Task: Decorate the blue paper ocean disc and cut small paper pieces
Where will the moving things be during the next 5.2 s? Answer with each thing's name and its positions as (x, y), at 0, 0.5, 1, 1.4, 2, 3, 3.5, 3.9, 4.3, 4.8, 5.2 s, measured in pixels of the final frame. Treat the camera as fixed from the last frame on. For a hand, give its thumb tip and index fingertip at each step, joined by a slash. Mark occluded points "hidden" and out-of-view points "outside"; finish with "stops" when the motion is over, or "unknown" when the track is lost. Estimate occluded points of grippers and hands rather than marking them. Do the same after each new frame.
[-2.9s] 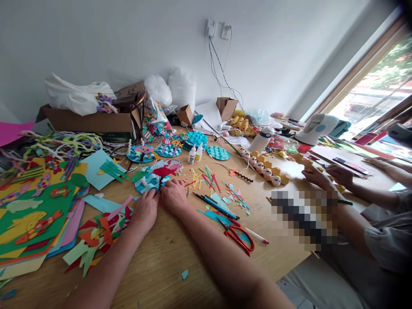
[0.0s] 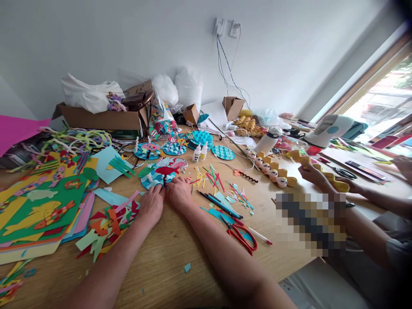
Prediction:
left hand: (161, 194)/(165, 192) (160, 196)/(165, 191) (161, 193)/(165, 191) (161, 194)/(165, 191) (160, 195)/(166, 191) (160, 195)/(166, 191) (158, 197)/(166, 193) (158, 197)/(166, 194) (155, 200)/(166, 195) (149, 203)/(155, 192) (151, 208)/(159, 200)
right hand: (167, 189)/(166, 190) (167, 189)/(165, 189) (167, 189)/(166, 190) (167, 189)/(166, 190) (166, 189)/(164, 189) (167, 189)/(165, 189) (169, 188)/(166, 188) (169, 188)/(168, 189) (172, 187)/(170, 188) (183, 188)/(178, 189) (199, 215)/(194, 217)

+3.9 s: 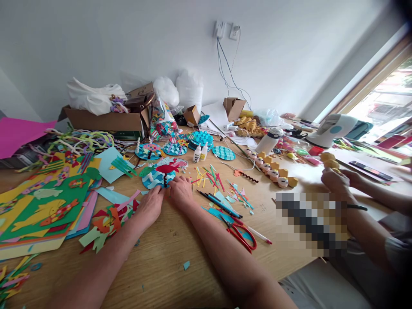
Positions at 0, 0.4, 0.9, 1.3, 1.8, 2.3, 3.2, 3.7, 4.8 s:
white pen with red ends: (259, 233) (259, 233) (259, 233) (259, 233) (259, 233) (257, 225) (253, 211) (256, 211) (269, 226)
left hand: (159, 196)/(166, 194) (156, 199)/(167, 194) (149, 201)/(155, 191) (151, 206)/(159, 198) (151, 216)/(159, 209) (152, 219)/(159, 213) (185, 244)/(190, 243) (204, 240)/(206, 240) (155, 204)/(163, 207)
right hand: (170, 187)/(169, 188) (172, 187)/(171, 188) (183, 187)/(178, 189) (199, 213)/(194, 216) (223, 226)/(220, 229) (249, 229)/(245, 227) (261, 217)/(258, 218) (263, 218)/(262, 214) (228, 206)/(224, 207)

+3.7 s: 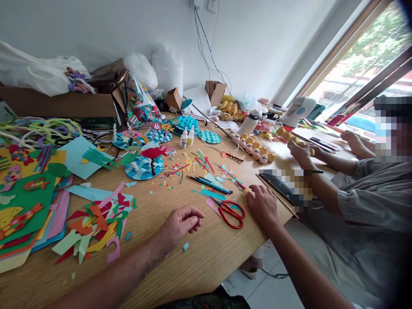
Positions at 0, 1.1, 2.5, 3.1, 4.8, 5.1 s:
white pen with red ends: (244, 187) (257, 198) stops
left hand: (201, 220)/(203, 219) (144, 195)/(153, 196) (143, 180)/(148, 181) (136, 176)/(141, 178) (160, 184)/(171, 171) (162, 187)/(173, 175)
right hand: (251, 192)/(249, 189) (220, 185)/(216, 187) (228, 196)/(225, 199) (234, 198)/(230, 197) unknown

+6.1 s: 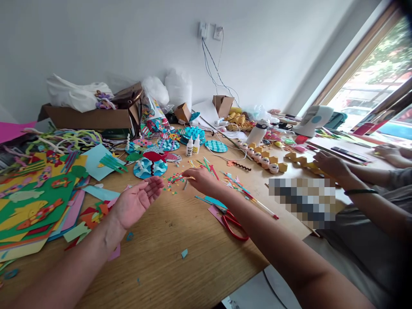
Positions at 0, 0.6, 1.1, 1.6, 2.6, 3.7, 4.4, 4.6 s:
red-handled scissors: (232, 222) (232, 222) (232, 222) (231, 222) (249, 223) (253, 230) stops
left hand: (149, 185)/(156, 177) (152, 192)/(156, 187) (150, 200)/(151, 195) (145, 196)/(159, 193) (146, 197)/(159, 195) (152, 201)/(161, 199) stops
right hand: (190, 179)/(181, 177) (198, 180)/(195, 183) (239, 216)/(237, 217) (231, 220)/(234, 221) (247, 213)/(246, 217) (222, 198)/(221, 194) (217, 197)/(216, 192) (216, 193)/(215, 192)

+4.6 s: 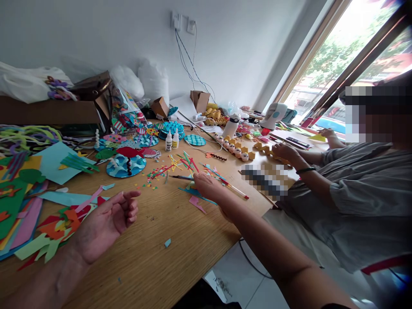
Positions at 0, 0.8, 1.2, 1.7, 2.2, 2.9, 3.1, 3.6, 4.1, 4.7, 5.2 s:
bunch of blue and black pens: (191, 179) (223, 178) (225, 183) stops
left hand: (130, 199)/(138, 194) (129, 196)/(141, 193) (127, 194)/(144, 188) (125, 195)/(145, 184) (130, 202)/(144, 186) (121, 199)/(145, 184) (122, 199)/(146, 184) (133, 201)/(131, 198) (128, 201)/(131, 193) (126, 193)/(131, 185) (131, 183)/(131, 182)
right hand: (196, 184)/(195, 183) (225, 181)/(230, 183) (176, 188)/(179, 194) (145, 187)/(148, 191) (147, 185)/(147, 191) (145, 187)/(145, 191) (144, 186)/(150, 192) (150, 193)/(147, 188) (150, 195)/(145, 197) (148, 189)/(146, 191) (144, 180)/(144, 183)

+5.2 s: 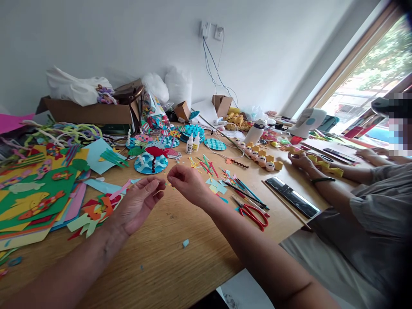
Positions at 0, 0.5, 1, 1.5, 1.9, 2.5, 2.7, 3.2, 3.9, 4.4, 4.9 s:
left hand: (160, 180)/(159, 179) (154, 181)/(155, 178) (154, 182)/(154, 185) (154, 183)/(152, 188) (155, 183)/(157, 177) (155, 182)/(153, 185) (153, 183)/(154, 180) (156, 183)/(153, 188) (155, 183)/(154, 184) (156, 178)/(157, 177) (153, 170)/(156, 172)
right hand: (169, 179)/(169, 181) (169, 176)/(169, 177) (166, 183)/(165, 186) (167, 183)/(166, 187) (169, 182)/(166, 185) (169, 182)/(167, 186) (169, 182)/(167, 185) (168, 183)/(166, 186) (169, 182)/(167, 185) (168, 176)/(169, 183) (164, 168)/(165, 171)

